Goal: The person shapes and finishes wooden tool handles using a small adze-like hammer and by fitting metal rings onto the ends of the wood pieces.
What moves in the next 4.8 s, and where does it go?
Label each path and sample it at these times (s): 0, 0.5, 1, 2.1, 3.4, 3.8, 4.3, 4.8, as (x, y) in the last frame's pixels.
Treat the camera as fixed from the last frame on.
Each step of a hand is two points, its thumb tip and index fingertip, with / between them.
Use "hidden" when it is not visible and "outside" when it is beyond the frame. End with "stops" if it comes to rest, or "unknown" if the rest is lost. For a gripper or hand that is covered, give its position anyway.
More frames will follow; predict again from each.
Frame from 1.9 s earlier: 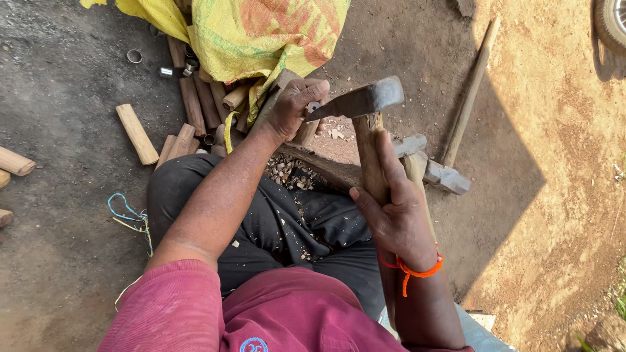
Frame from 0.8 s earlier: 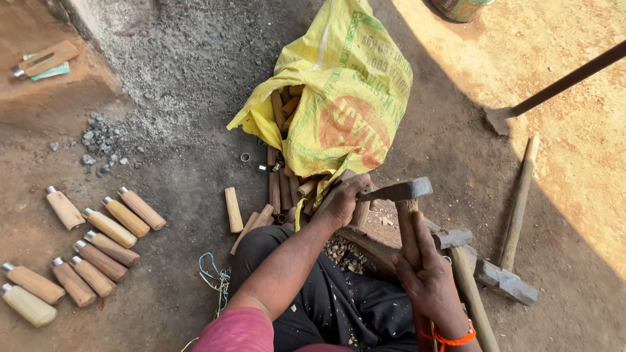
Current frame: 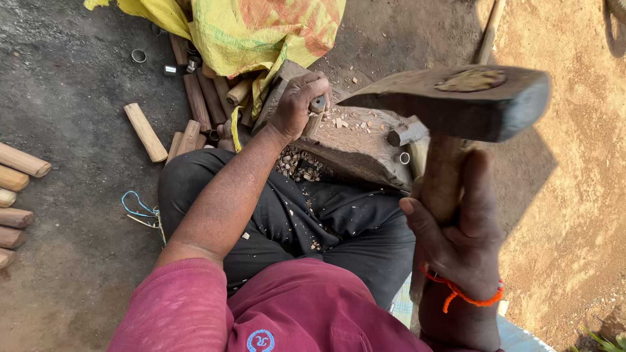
adze-like hammer with wooden handle: (447, 164) (369, 115) (360, 124) (380, 137) (455, 157) (364, 147) (357, 129) (417, 162)
short wooden handle piece: (314, 117) (306, 106) (303, 109) (299, 108) (310, 112) (309, 116) (306, 107) (313, 121)
left hand: (323, 81)/(323, 98) (306, 61)/(311, 82) (314, 67)/(317, 90) (312, 71)/(310, 89) (318, 72)/(321, 96) (317, 76)/(321, 99) (304, 61)/(316, 81) (321, 82)/(323, 98)
right hand: (399, 200)/(472, 140) (363, 163)/(385, 102) (348, 176)/(372, 112) (365, 175)/(398, 115) (400, 199)/(477, 147) (357, 191)/(381, 134) (347, 161)/(374, 106) (383, 196)/(434, 139)

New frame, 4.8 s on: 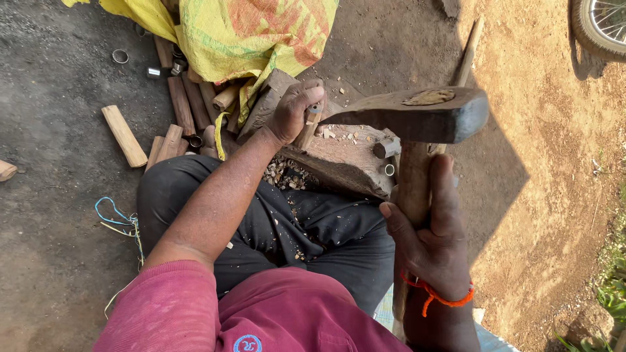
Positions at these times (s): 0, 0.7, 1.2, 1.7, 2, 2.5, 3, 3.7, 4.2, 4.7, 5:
adze-like hammer with wooden handle: (417, 172) (379, 153) (380, 142) (365, 147) (421, 167) (404, 158) (406, 155) (417, 160) (423, 164) (425, 167) (377, 149)
right hand: (382, 205)/(434, 151) (361, 187)/(396, 130) (361, 184)/(394, 127) (357, 192)/(383, 138) (383, 204)/(441, 150) (372, 196)/(420, 138) (380, 191)/(427, 136) (383, 203)/(441, 148) (386, 208)/(440, 154) (385, 209)/(444, 156) (359, 188)/(392, 132)

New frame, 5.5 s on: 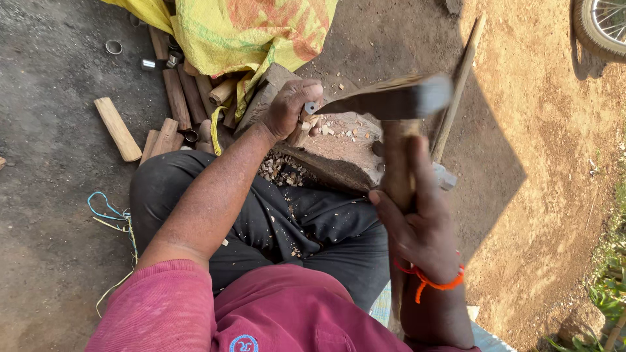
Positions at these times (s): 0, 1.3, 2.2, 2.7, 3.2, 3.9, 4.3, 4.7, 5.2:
adze-like hammer with wooden handle: (398, 154) (376, 143) (354, 160) (349, 159) (369, 170) (362, 159) (341, 163) (365, 170) (343, 169)
short wooden handle piece: (303, 125) (305, 98) (299, 153) (307, 156) (306, 158) (308, 156) (305, 160) stops
left hand: (320, 91)/(317, 109) (326, 117)/(309, 117) (320, 160)/(315, 159) (322, 158)/(320, 162) (323, 162)/(322, 166) (319, 163)/(321, 166) (317, 163)/(318, 163) (315, 164)/(319, 165) (319, 167)/(323, 169)
right hand: (375, 202)/(421, 149) (358, 184)/(385, 136) (348, 202)/(366, 151) (337, 197)/(359, 145) (346, 206)/(380, 158) (348, 203)/(373, 147) (333, 199)/(352, 147) (342, 205)/(372, 154) (336, 211)/(356, 161)

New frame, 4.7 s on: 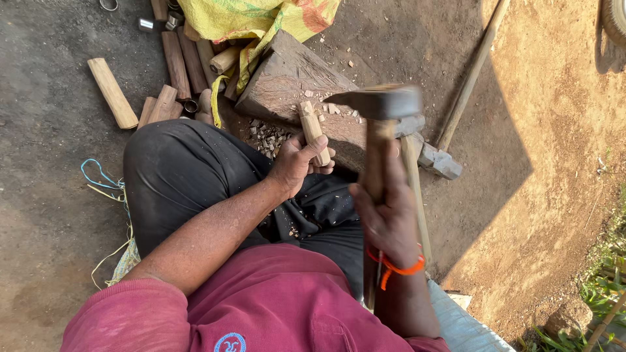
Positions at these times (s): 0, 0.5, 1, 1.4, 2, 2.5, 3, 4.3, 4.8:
adze-like hammer with wooden handle: (379, 153) (354, 148) (421, 179) (406, 166) (364, 139) (374, 149) (353, 147) (423, 167) (421, 163)
short wooden handle piece: (314, 133) (317, 136) (321, 145) (320, 145) (316, 144) (318, 140) stops
left hand: (323, 139)/(326, 140) (327, 143)/(330, 145) (330, 150)/(328, 152) (325, 147)/(328, 151) (319, 148)/(328, 148) (318, 146)/(326, 147) (326, 147)/(324, 150) (324, 146)/(325, 149) (319, 144)/(326, 145)
right hand: (349, 187)/(389, 136) (342, 191)/(370, 141) (378, 217)/(439, 171) (375, 209)/(430, 160) (349, 187)/(381, 133) (353, 196)/(388, 141) (340, 194)/(367, 143) (380, 210)/(446, 162) (377, 209)/(442, 161)

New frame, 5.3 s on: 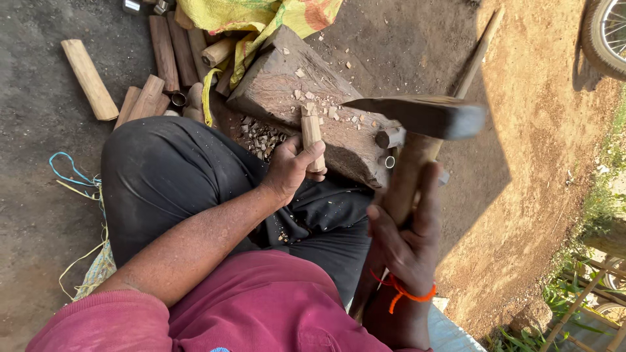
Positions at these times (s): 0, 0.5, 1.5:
adze-like hammer with wooden handle: (410, 166) (412, 162) (369, 145)
right hand: (370, 215)/(433, 168) (371, 211)/(433, 165) (346, 190)/(388, 139)

